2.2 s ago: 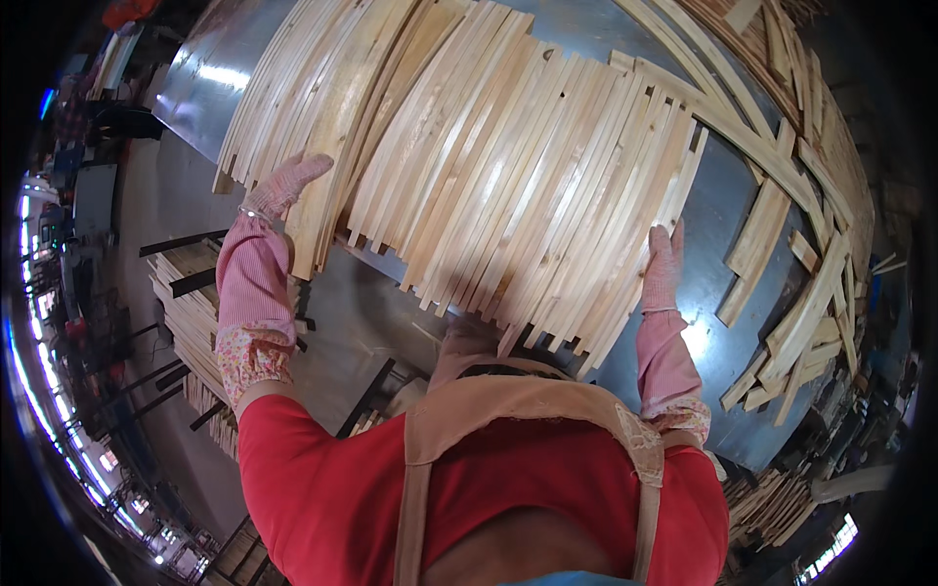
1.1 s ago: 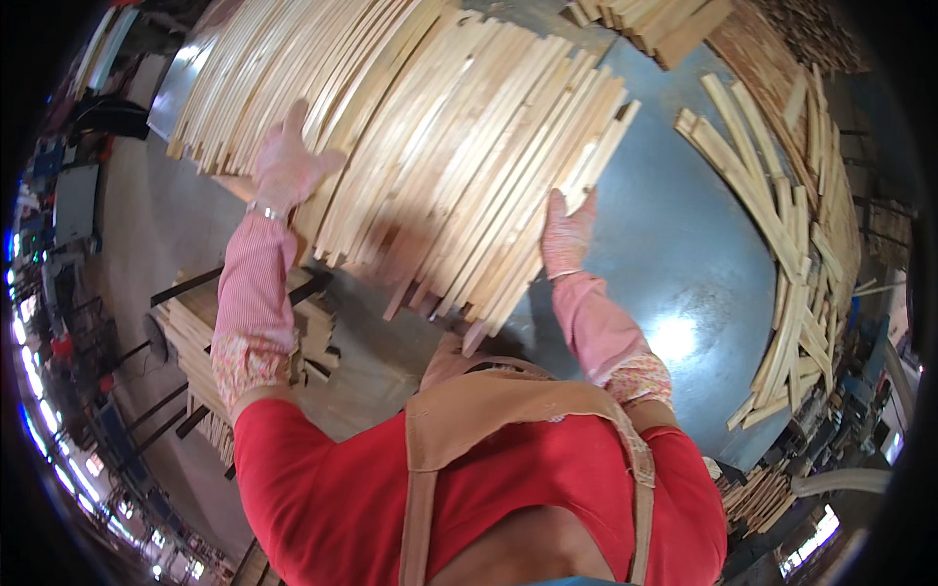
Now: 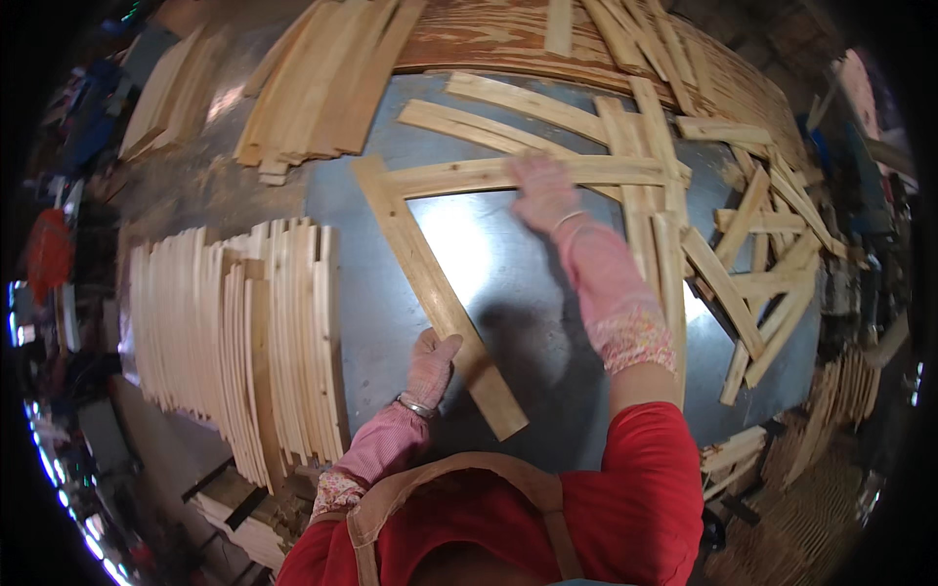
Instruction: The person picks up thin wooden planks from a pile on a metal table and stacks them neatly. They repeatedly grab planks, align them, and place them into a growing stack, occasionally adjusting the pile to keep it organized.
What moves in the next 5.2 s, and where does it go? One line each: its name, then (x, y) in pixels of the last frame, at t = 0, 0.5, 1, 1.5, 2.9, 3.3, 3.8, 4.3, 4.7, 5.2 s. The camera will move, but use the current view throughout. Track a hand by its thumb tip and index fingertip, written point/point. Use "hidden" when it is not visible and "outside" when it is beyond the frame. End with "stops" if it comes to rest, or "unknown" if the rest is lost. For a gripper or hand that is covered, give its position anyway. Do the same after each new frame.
flat wooden plank: (437, 293) (347, 307) hidden hidden hidden hidden hidden hidden hidden hidden
flat wooden plank: (528, 173) (410, 315) (353, 348) (353, 348) hidden hidden hidden hidden hidden hidden
flat wooden plank: (670, 300) (670, 300) (667, 365) (538, 335) (367, 378) hidden hidden hidden hidden hidden
flat wooden plank: (660, 154) (660, 154) (660, 154) (656, 236) (563, 270) (478, 297) (373, 348) hidden hidden hidden
flat wooden plank: (630, 190) (630, 190) (630, 190) (630, 190) (599, 287) (518, 334) (388, 345) hidden hidden hidden
flat wooden plank: (723, 290) (723, 290) (723, 290) (723, 290) (723, 290) (723, 290) (723, 290) (700, 326) (605, 333) (567, 314)
flat wooden plank: hidden hidden hidden hidden (670, 185) (670, 185) (670, 185) (670, 185) (670, 185) (603, 256)
left hand: (457, 335)/(455, 331) (370, 401)/(353, 385) (377, 408)/(353, 382) (531, 388)/(520, 378) (528, 386)/(503, 357) (481, 401)/(460, 384) (382, 438)/(361, 425) (421, 414)/(386, 397) (617, 381)/(619, 382) (564, 355)/(573, 349)
right hand: (520, 193)/(513, 162) (395, 327)/(407, 321) (650, 329)/(681, 317) (641, 341)/(660, 332) (572, 382)/(612, 354) (513, 388)/(525, 366) (385, 432)/(389, 386) (700, 344)/(713, 320) (641, 306)/(648, 276) (614, 358)/(601, 330)

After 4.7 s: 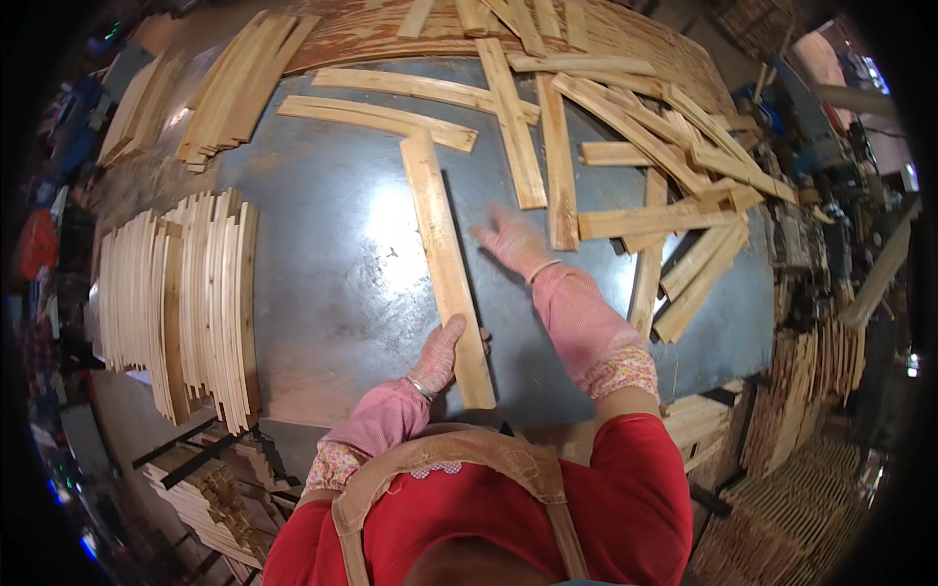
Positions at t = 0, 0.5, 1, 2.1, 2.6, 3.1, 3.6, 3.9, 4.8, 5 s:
flat wooden plank: (447, 271) (400, 250) (346, 246) (372, 279) (342, 308) (257, 322) hidden hidden hidden hidden
flat wooden plank: (511, 125) (416, 187) (348, 221) (379, 264) (354, 294) (276, 325) hidden hidden hidden hidden
long pale wooden plank: (378, 117) (378, 117) (362, 124) (388, 256) (362, 289) (283, 322) hidden hidden hidden hidden
long pale wooden plank: (422, 88) (422, 88) (422, 88) (399, 251) (384, 276) (318, 303) hidden hidden hidden hidden
tan wooden plank: (557, 161) (557, 161) (557, 161) (557, 161) (427, 233) (283, 314) (274, 318) (230, 304) (182, 301) (189, 294)
left hand: (459, 317)/(478, 327) (393, 288)/(417, 290) (345, 272)/(384, 270) (372, 309)/(408, 305) (336, 328)/(384, 328) (258, 370)/(251, 364) (281, 412)/(268, 381) (278, 409)/(255, 373) (191, 356)/(178, 349) (194, 359)/(175, 346)
right hand: (474, 235)/(492, 210) (446, 290)/(437, 265) (436, 170)/(443, 142) (475, 205)/(494, 169) (447, 234)/(432, 223) (279, 334)/(293, 309) (293, 324)/(315, 307) (286, 328)/(306, 314) (275, 292)/(277, 259) (359, 261)/(377, 237)

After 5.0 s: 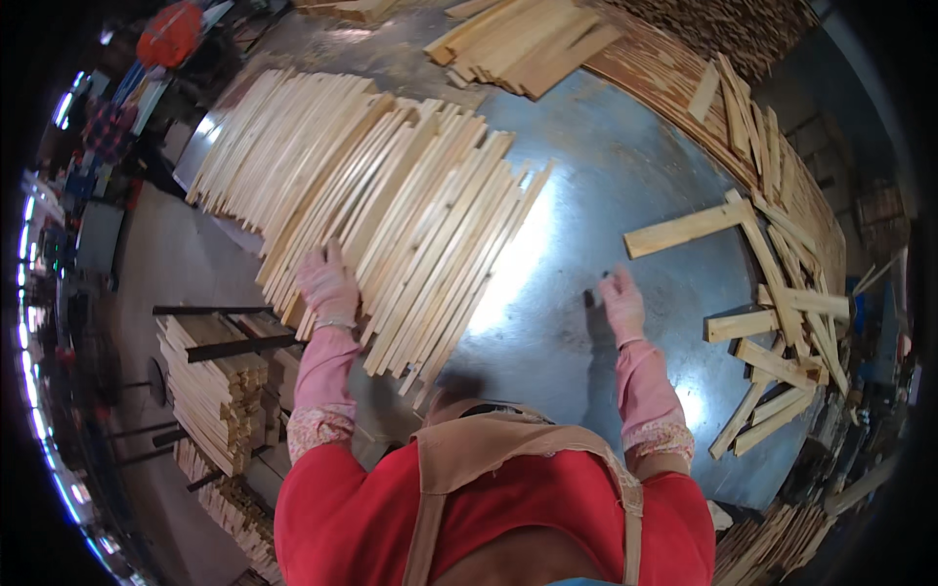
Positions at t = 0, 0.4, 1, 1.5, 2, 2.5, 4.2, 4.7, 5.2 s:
tan wooden plank: (384, 198) (380, 185) (356, 219) stops
flat wooden plank: (686, 227) (685, 211) (633, 213) (575, 247) (531, 292) (526, 322) hidden hidden hidden
flat wooden plank: (768, 271) (768, 271) (725, 214) (674, 228) (618, 317) (534, 336) hidden hidden hidden
flat wooden plank: (806, 300) (806, 300) (806, 300) (707, 217) (619, 262) (547, 322) hidden hidden hidden
thin wooden plank: hidden hidden hidden hidden hidden hidden (726, 231) (659, 299) (657, 295)
thin wooden plank: hidden hidden hidden hidden hidden hidden hidden (751, 269) (714, 276)
left hand: (349, 267)/(333, 241) (343, 263)/(327, 229) (582, 285)/(581, 248) (535, 270)/(544, 261) (510, 300)/(531, 302) (543, 369)/(546, 340) (645, 338)/(639, 348) (637, 322)/(651, 339) (638, 318)/(655, 330)
right hand: (601, 282)/(614, 269) (662, 213)/(696, 230) (702, 262)/(727, 251) (645, 261)/(664, 262) (615, 341)/(637, 317) (550, 301)/(561, 287) (731, 291)/(740, 281) (745, 298)/(752, 275) (716, 295)/(713, 278)

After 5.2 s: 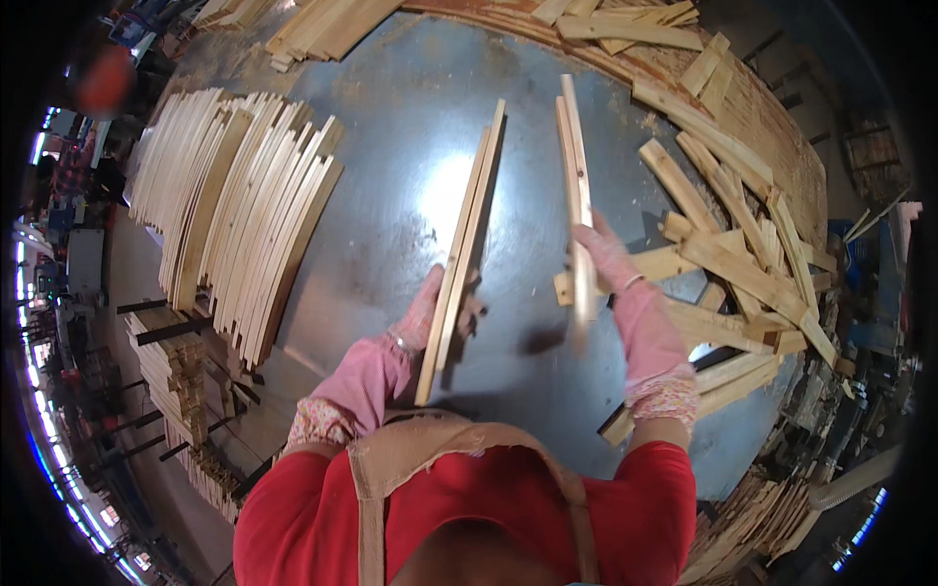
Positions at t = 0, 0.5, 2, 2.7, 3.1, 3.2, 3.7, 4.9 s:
thin wooden plank: (451, 267) (401, 269) hidden hidden hidden hidden hidden hidden
thin wooden plank: (472, 234) (423, 241) hidden hidden hidden hidden hidden hidden
thin wooden plank: (577, 205) (511, 255) hidden hidden hidden hidden hidden hidden
flat wooden plank: (645, 267) (645, 267) (523, 258) (432, 292) (325, 262) (328, 267) hidden hidden
pair of wooden planks: hidden hidden (651, 262) (562, 274) (411, 278) (397, 279) (355, 258) hidden
flat wooden plank: hidden hidden (633, 252) (633, 252) (633, 252) (633, 252) (633, 252) (550, 293)
left hand: (438, 263)/(478, 278) (402, 297)/(390, 276) (443, 324)/(447, 269) (402, 329)/(416, 306) (318, 320)/(301, 287) (348, 328)/(332, 295) (336, 351)/(323, 331) (458, 347)/(457, 313)
right hand: (575, 229)/(584, 209) (528, 266)/(511, 265) (498, 272)/(498, 249) (560, 253)/(605, 241) (418, 258)/(434, 228) (406, 254)/(418, 229) (354, 264)/(370, 250) (658, 222)/(664, 197)

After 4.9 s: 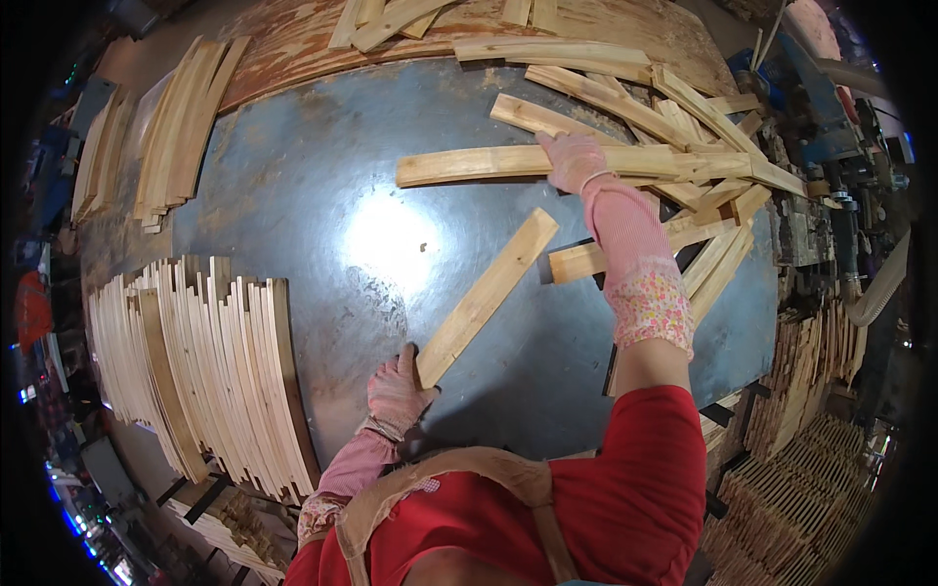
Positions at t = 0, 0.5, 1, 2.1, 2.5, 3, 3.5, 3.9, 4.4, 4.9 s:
flat wooden plank: (484, 297) (297, 359) (297, 351) hidden hidden hidden hidden hidden hidden hidden
long wooden plank: (542, 161) (474, 311) (455, 169) outside stops
knotty wooden plank: hidden hidden hidden (433, 130) (504, 27) (491, 157) (349, 178) (292, 50) (422, 73) (391, 138)
thin wooden plank: hidden hidden hidden (530, 148) (538, 235) (592, 235) (550, 239) (592, 53) (559, 52) (509, 198)
left hand: (431, 391)/(413, 363) (315, 446)/(277, 435) (315, 442)/(280, 432) (397, 215)/(369, 181) (461, 58)/(470, 24) (412, 186)/(433, 158) (327, 281)/(302, 247) (300, 98)/(280, 94) (435, 89)/(412, 68) (389, 203)/(358, 167)
right hand: (548, 171)/(542, 142) (477, 312)/(478, 300) (491, 268)/(496, 241) (548, 213)/(572, 178) (534, 319)/(546, 294) (568, 319)/(577, 290) (554, 304)/(554, 271) (591, 56)/(587, 70) (557, 51)/(558, 60) (503, 253)/(492, 243)

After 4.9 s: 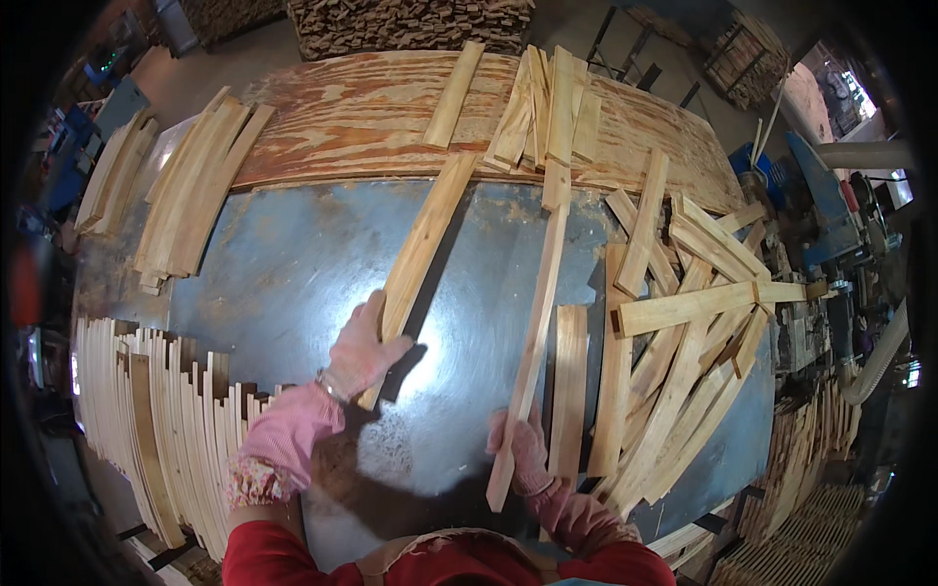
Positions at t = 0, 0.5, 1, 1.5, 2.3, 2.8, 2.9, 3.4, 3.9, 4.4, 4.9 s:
knotty wooden plank: (416, 271) (404, 404) (388, 460) (370, 489) hidden hidden hidden hidden hidden hidden hidden
thin wooden plank: (531, 352) (494, 368) (400, 454) (380, 489) hidden hidden hidden hidden hidden hidden hidden
flat wooden plank: (567, 403) (567, 403) (573, 402) (386, 485) hidden hidden hidden hidden hidden hidden hidden
flat wooden plank: hidden hidden hidden hidden (422, 354) (422, 354) (422, 354) (367, 347) (338, 539) (285, 537) hidden
flat wooden plank: hidden hidden hidden hidden (408, 323) (408, 323) (408, 323) (371, 358) (359, 539) (359, 539) (375, 508)
short brownish wooden plank: hidden hidden hidden hidden hidden hidden (591, 346) (591, 346) (458, 513) (404, 508) (293, 528)
left hand: (408, 344)/(378, 295) (411, 478)/(387, 432) (395, 511)/(367, 473) (382, 547)/(366, 514) (245, 526)/(225, 502) (169, 487)/(153, 474) (170, 491)/(147, 477) (289, 483)/(265, 454) (367, 524)/(364, 508) (331, 543)/(301, 518) (354, 555)/(330, 524)
right hand: (520, 410)/(507, 393) (481, 414)/(473, 413) (558, 432)/(577, 404) (398, 489)/(398, 463) (275, 515)/(262, 489) (391, 420)/(392, 374) (446, 375)/(453, 320) (442, 394)/(459, 345) (422, 480)/(449, 459) (407, 490)/(424, 471) (422, 497)/(437, 476)

